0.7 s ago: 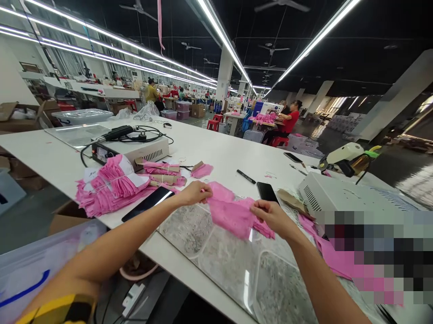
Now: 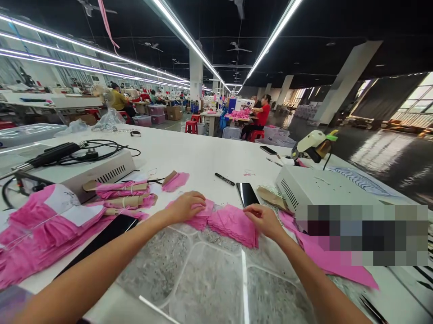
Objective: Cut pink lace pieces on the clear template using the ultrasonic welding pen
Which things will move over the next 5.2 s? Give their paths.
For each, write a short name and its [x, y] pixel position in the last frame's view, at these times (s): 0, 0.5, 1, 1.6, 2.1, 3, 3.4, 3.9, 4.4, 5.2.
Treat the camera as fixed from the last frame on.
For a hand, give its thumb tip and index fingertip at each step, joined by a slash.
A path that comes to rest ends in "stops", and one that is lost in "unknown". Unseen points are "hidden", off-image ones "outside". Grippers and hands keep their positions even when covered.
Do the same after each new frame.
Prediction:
pink lace piece: hidden [235, 221] [234, 228] [217, 281] stops
pink lace piece: hidden hidden hidden hidden hidden [223, 223] [224, 225] [242, 221] [295, 267] [306, 299]
left hand: [203, 207]/[206, 209] [230, 213]/[226, 214] [212, 231]/[212, 237] [209, 236]/[217, 236] [209, 225]/[216, 224] [206, 228]/[216, 226] [204, 227]/[213, 227] [242, 236]/[232, 228] [272, 277]/[272, 278] [253, 273]/[258, 271]
right hand: [243, 213]/[239, 214] [247, 222]/[242, 220] [250, 256]/[240, 256] [229, 221]/[231, 227] [229, 222]/[229, 225] [219, 224]/[219, 226] [215, 219]/[224, 225] [244, 201]/[246, 205] [323, 280]/[324, 291] [347, 305]/[338, 304]

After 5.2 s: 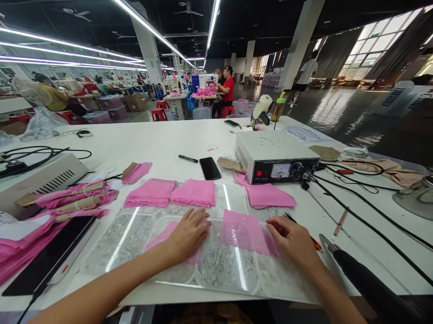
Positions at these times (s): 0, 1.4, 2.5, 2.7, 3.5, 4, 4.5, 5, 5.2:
pink mesh fabric piece: hidden [273, 194] [253, 196] [255, 194] [245, 229] [245, 227] [176, 227] [181, 238] [181, 237]
left hand: [207, 228]/[212, 226] [260, 194]/[258, 187] [254, 190]/[253, 185] [252, 193]/[251, 188] [231, 233]/[229, 238] [233, 236]/[230, 239] [184, 211]/[191, 232] [181, 234]/[175, 239] [176, 238]/[170, 241]
right hand: [268, 225]/[266, 227] [285, 213]/[278, 207] [261, 200]/[260, 194] [267, 201]/[262, 200] [261, 248]/[256, 243] [262, 228]/[257, 227] [178, 233]/[170, 237] [206, 246]/[204, 247] [206, 246]/[202, 250]

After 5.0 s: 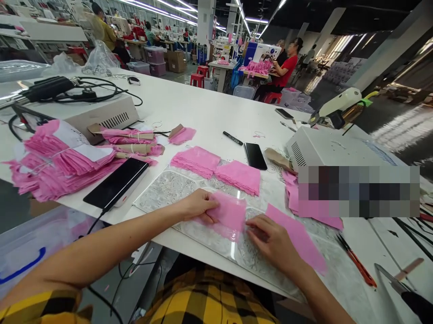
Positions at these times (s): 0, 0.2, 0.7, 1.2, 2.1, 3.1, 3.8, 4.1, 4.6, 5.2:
ultrasonic welding pen: [419, 306] [419, 306] [419, 306] [419, 306] [419, 306] [419, 306] [419, 306] [419, 306] [419, 306] outside
pink mesh fabric piece: [228, 211] [227, 210] [225, 212] [224, 212] [218, 218] [218, 214] stops
pink mesh fabric piece: [296, 236] [296, 236] [296, 236] [296, 236] [296, 236] [290, 230] [283, 240] stops
left hand: [226, 206]/[217, 209] [219, 208]/[213, 208] [207, 211]/[210, 209] [205, 211]/[209, 210] [179, 212]/[192, 214] [268, 222]/[264, 224] [279, 248]/[300, 245] [272, 246]/[298, 249] [271, 246]/[291, 250] [269, 244]/[290, 251]
right hand: [249, 227]/[246, 226] [247, 226]/[241, 229] [246, 228]/[242, 232] [244, 229]/[241, 233] [239, 238]/[237, 243] [332, 272]/[327, 262] [334, 280]/[326, 263] [333, 278]/[325, 262] [332, 277]/[327, 261] outside

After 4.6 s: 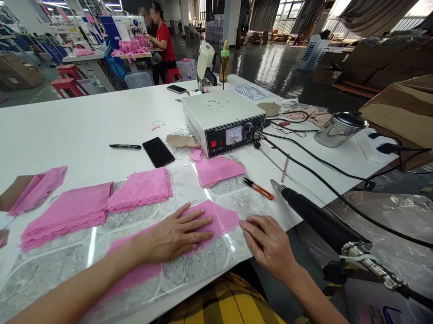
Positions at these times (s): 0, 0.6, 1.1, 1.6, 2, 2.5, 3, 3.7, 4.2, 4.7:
ultrasonic welding pen: [321, 221] [326, 221] [336, 225] [314, 221] [311, 220] [310, 223] [278, 236] [227, 256] [225, 256] [211, 262]
left hand: [198, 248]/[215, 234] [197, 247]/[215, 236] [198, 248]/[216, 237] [199, 249]/[215, 239] [199, 250]/[214, 238] [200, 252]/[215, 239] [183, 249]/[201, 241] [174, 252]/[198, 253] [175, 252]/[197, 251] [135, 300]/[155, 275]
right hand: [247, 230]/[238, 222] [301, 211]/[331, 199] [362, 212]/[338, 204] [315, 210]/[307, 206] [313, 219]/[302, 205] [323, 222]/[308, 206] unknown

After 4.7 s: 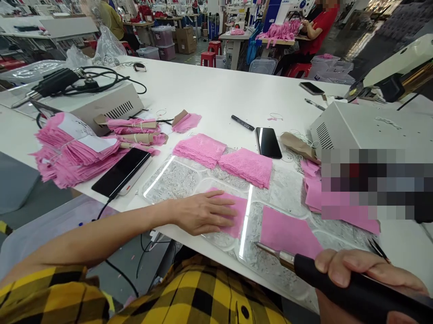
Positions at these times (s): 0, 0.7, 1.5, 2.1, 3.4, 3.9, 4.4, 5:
ultrasonic welding pen: [364, 294] [335, 277] [331, 279] [332, 274] [280, 242] [244, 229] [222, 224] [225, 222]
left hand: [221, 231]/[235, 228] [220, 245]/[234, 230] [224, 250]/[238, 231] [224, 251]/[239, 231] unknown

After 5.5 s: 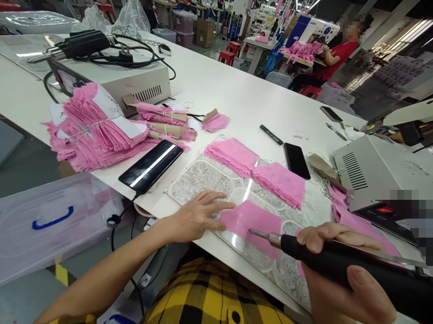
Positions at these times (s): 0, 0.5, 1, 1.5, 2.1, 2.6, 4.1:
ultrasonic welding pen: [342, 261] [382, 267] [425, 273] [419, 268] [410, 264] [354, 221] [326, 221]
left hand: [203, 216]/[225, 229] [227, 215]/[243, 220] [263, 239]/[269, 230] [264, 238]/[270, 230] [264, 241]/[270, 229] [233, 233]/[242, 223] [218, 239]/[229, 230]

